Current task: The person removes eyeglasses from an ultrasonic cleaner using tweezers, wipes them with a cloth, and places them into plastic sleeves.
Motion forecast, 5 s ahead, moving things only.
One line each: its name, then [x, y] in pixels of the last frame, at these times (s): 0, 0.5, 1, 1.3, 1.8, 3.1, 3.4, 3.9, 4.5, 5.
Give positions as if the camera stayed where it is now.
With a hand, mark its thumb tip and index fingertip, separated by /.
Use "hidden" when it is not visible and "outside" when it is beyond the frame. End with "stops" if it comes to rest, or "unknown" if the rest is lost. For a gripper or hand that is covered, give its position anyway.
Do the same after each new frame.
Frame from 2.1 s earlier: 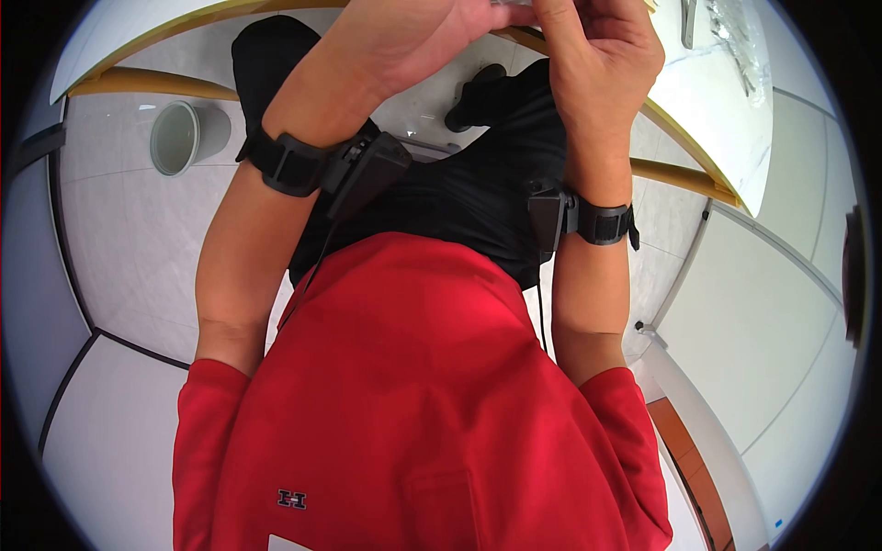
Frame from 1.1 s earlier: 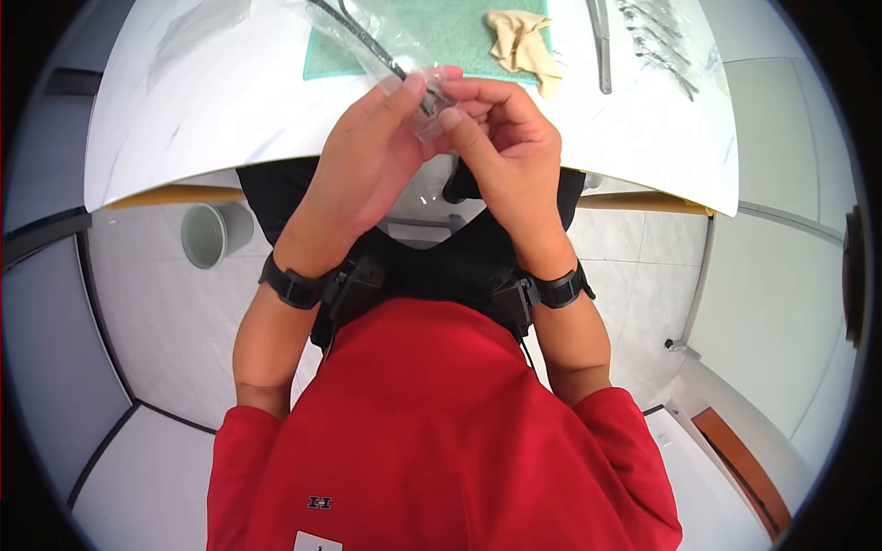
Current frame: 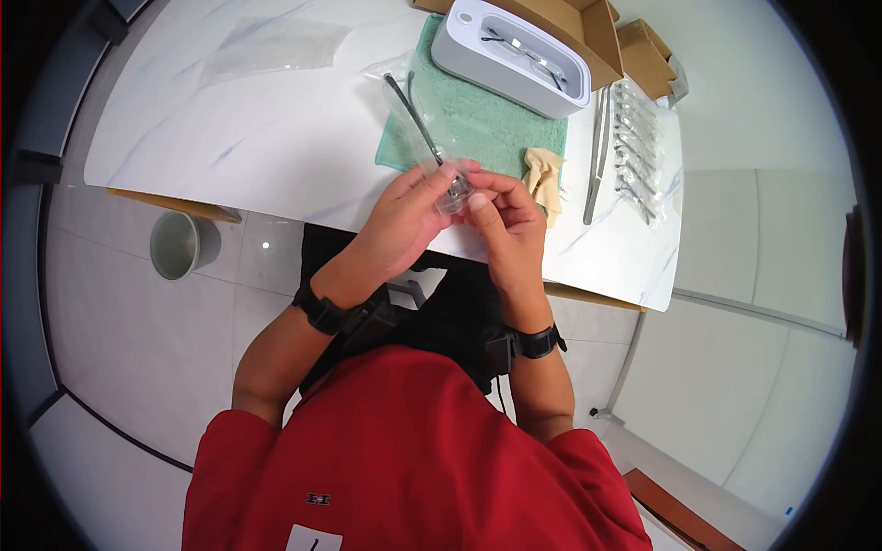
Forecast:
black eyeglasses in a clear plastic sleeve: [420, 134] [424, 139] [424, 140] [440, 146] [444, 155] [452, 151] [455, 154] [450, 163] [462, 183] [462, 189]
left hand: [443, 165]/[477, 167] [439, 168]/[476, 169] [444, 164]/[482, 176] [450, 180]/[487, 189] [451, 191]/[492, 198] [466, 197]/[494, 195] [472, 195]/[504, 181] [460, 178]/[488, 165] [460, 180]/[490, 167] [433, 178]/[474, 170]
right hand: [471, 199]/[471, 176] [475, 208]/[472, 182] [506, 197]/[503, 182] [506, 196]/[511, 178] [497, 209]/[505, 190] [551, 220]/[554, 208] [489, 212]/[498, 188] [498, 218]/[507, 190] [524, 221]/[516, 219] [513, 225]/[507, 220]

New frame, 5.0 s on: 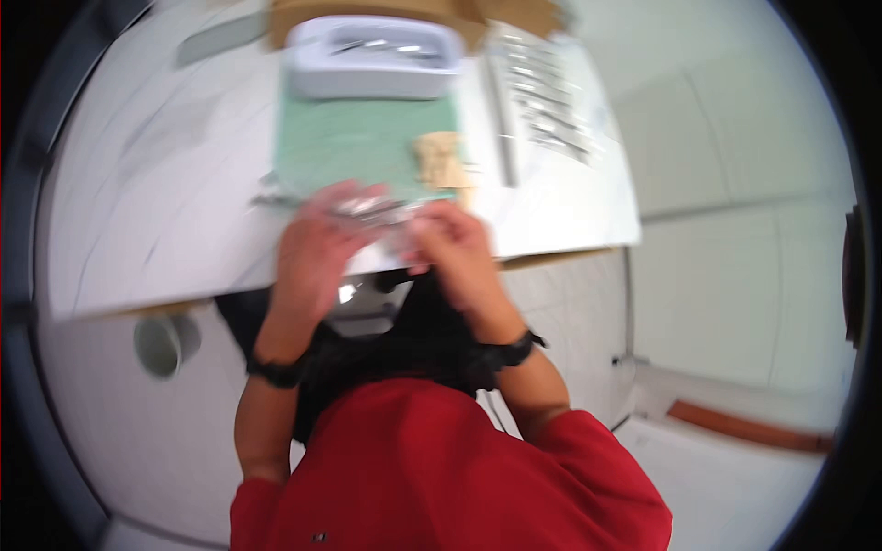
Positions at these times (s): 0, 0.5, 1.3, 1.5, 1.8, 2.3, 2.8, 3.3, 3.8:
black eyeglasses in a clear plastic sleeve: [347, 209] [348, 209] [565, 159] stops
left hand: [307, 213]/[351, 186] [332, 210]/[364, 184] [348, 218]/[377, 201] [348, 220]/[378, 203] [351, 218]/[378, 203] [357, 220]/[380, 208] [384, 257]/[393, 238] [316, 325]/[298, 350] [348, 278]/[345, 248]
right hand: [411, 223]/[406, 220] [425, 218]/[418, 216] [602, 171]/[600, 176] [599, 171]/[598, 174] [598, 174]/[598, 178] [612, 172]/[617, 168] [435, 195]/[437, 191] [405, 312]/[406, 303] [409, 221]/[404, 206]

